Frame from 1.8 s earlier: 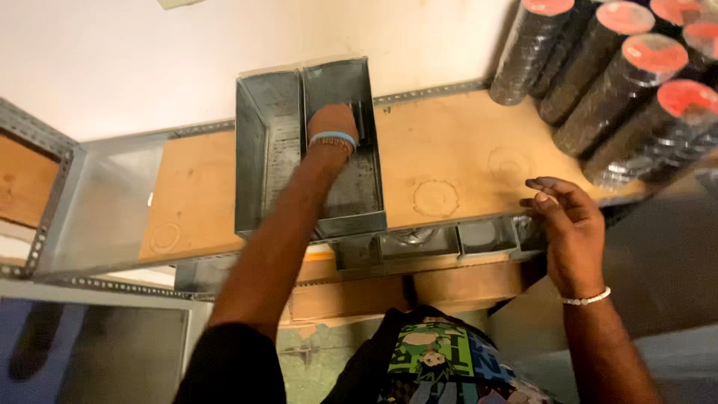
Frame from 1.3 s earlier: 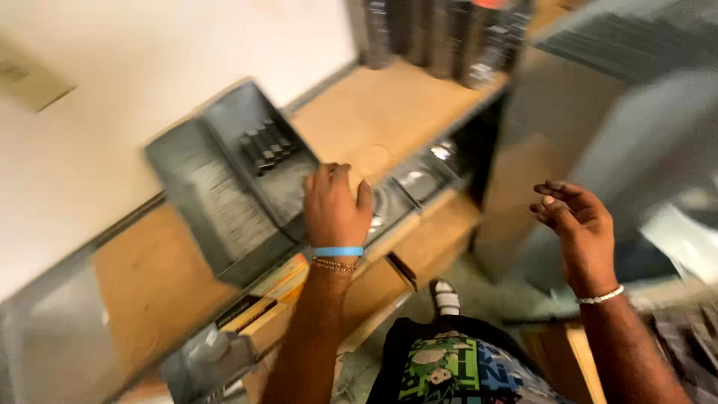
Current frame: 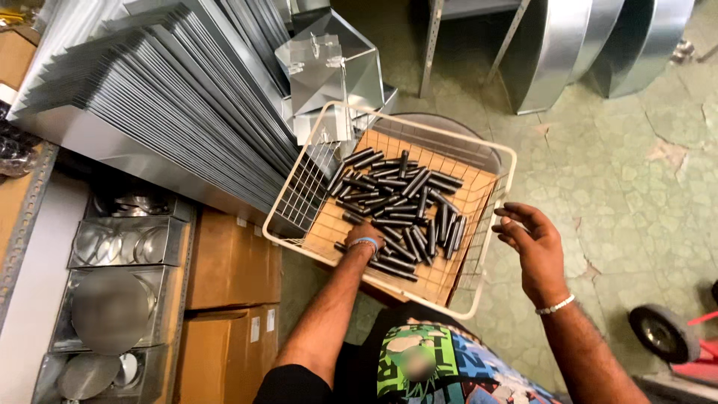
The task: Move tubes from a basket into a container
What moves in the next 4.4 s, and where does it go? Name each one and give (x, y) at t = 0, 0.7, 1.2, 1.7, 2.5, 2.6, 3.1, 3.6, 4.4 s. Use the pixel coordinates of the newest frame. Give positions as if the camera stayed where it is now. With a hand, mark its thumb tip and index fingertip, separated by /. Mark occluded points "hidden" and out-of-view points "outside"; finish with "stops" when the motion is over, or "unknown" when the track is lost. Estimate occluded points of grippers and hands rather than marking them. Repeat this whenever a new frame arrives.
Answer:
black metal tube: hidden (339, 221) (79, 330) outside hidden hidden hidden hidden hidden
left hand: (383, 238)/(370, 233) (332, 218)/(325, 214) (100, 328)/(93, 315) outside outside outside outside (298, 243)/(288, 235) (375, 239)/(356, 231)
right hand: (503, 220)/(507, 205) (422, 212)/(423, 196) (233, 254)/(230, 239) (65, 244)/(57, 236) outside outside (126, 215)/(123, 203) (370, 197)/(371, 183) (525, 211)/(528, 195)

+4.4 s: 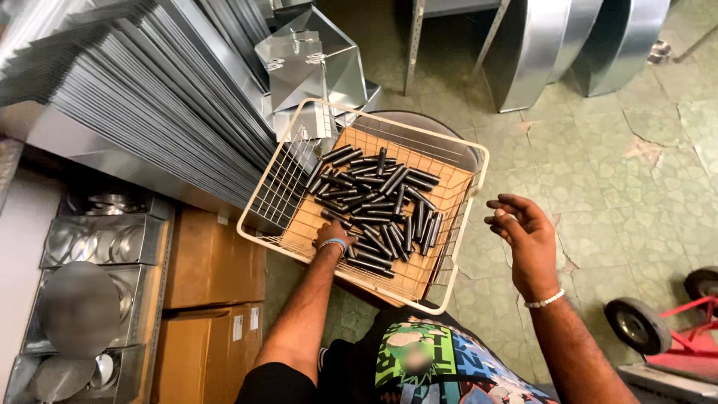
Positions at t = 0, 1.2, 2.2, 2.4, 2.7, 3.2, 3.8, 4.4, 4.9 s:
left hand: (357, 239)/(339, 230) (10, 380)/(22, 361) outside outside outside (15, 286)/(15, 282) (330, 234)/(333, 231) (331, 240)/(336, 239) (334, 235)/(338, 234)
right hand: (498, 212)/(502, 196) (163, 234)/(159, 222) outside outside outside (162, 215)/(162, 198) (400, 203)/(404, 186) (444, 203)/(448, 188) (429, 216)/(433, 201)

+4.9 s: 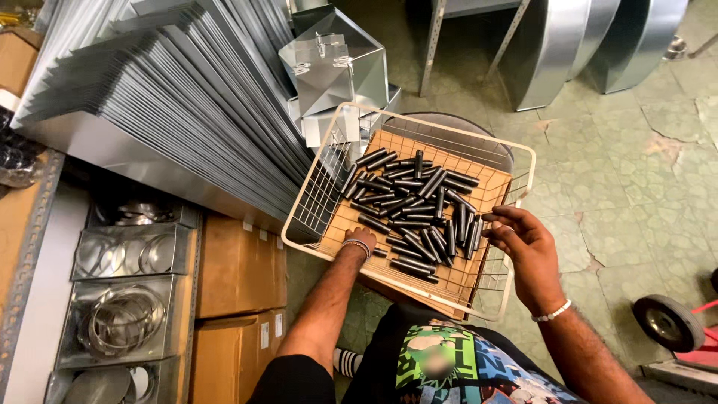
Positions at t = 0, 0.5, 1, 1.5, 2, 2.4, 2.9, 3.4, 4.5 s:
black metal tube: (376, 252) (380, 253) (342, 218) (169, 302) outside hidden hidden hidden hidden
left hand: (369, 241)/(371, 240) (381, 234)/(381, 234) (342, 233)/(339, 223) (182, 303)/(177, 301) outside outside outside (134, 282)/(138, 276) (418, 244)/(419, 245)
right hand: (495, 224)/(496, 209) (500, 234)/(504, 218) (465, 213)/(469, 195) (274, 230)/(272, 211) (97, 232)/(89, 220) (19, 227)/(7, 217) (52, 228)/(41, 214) (258, 221)/(256, 206) (553, 255)/(553, 237)

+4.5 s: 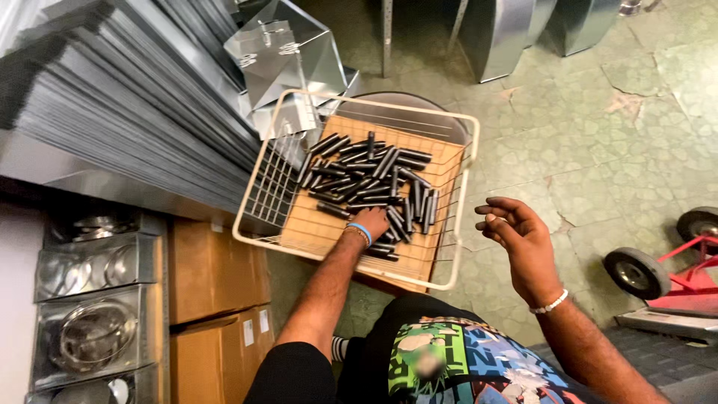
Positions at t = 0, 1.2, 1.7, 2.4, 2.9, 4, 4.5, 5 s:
black metal tube: hidden (56, 400) outside hidden hidden hidden hidden hidden
black metal tube: hidden hidden hidden hidden hidden hidden (317, 201) (49, 364)
left hand: (383, 223)/(384, 224) (46, 393)/(60, 396) outside outside outside (347, 214)/(348, 210) (320, 212)/(311, 208) (48, 358)/(60, 377)
right hand: (489, 217)/(489, 199) (145, 282)/(138, 264) (7, 302)/outside outside (89, 229)/(86, 214) (448, 199)/(455, 185) (421, 180)/(424, 165) (230, 205)/(228, 194)

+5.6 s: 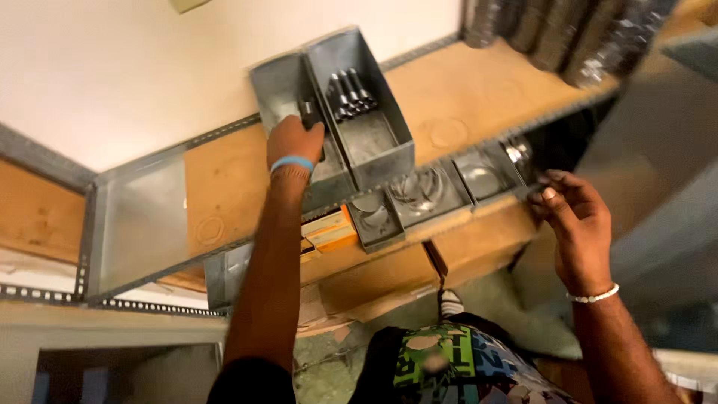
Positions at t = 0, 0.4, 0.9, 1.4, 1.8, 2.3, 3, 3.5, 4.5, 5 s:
black metal tube: (312, 127) (301, 139) (290, 151) (304, 107) stops
black metal tube: hidden hidden hidden hidden hidden hidden hidden hidden (479, 209) (359, 103)
left hand: (316, 124)/(301, 138) (287, 140)/(286, 149) (286, 128)/(285, 134) (474, 177)/(468, 177) (650, 378)/(640, 359) outside outside outside (482, 218)/(471, 223) (362, 99)/(343, 104)
right hand: (547, 191)/(549, 177) (516, 156)/(514, 143) (519, 147)/(517, 134) (650, 255)/(655, 242) outside outside outside outside (692, 303)/(697, 287) (553, 146)/(552, 133)

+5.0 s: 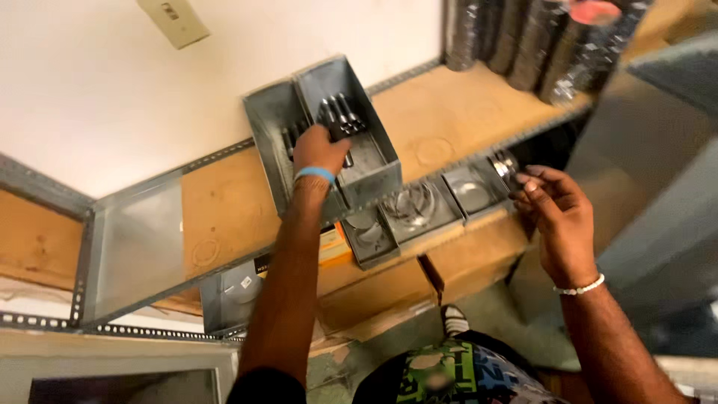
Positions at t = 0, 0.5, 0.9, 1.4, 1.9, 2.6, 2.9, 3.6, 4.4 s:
black metal tube: hidden hidden hidden hidden hidden hidden hidden (516, 306) (341, 139)
left hand: (345, 141)/(325, 148) (329, 126)/(327, 130) (347, 128)/(340, 123) (497, 221)/(497, 212) outside outside outside (522, 313)/(513, 307) (341, 131)/(337, 144)
right hand: (530, 185)/(529, 171) (515, 121)/(509, 112) (532, 132)/(530, 122) (632, 264)/(641, 249) outside outside outside outside (510, 188)/(516, 168)

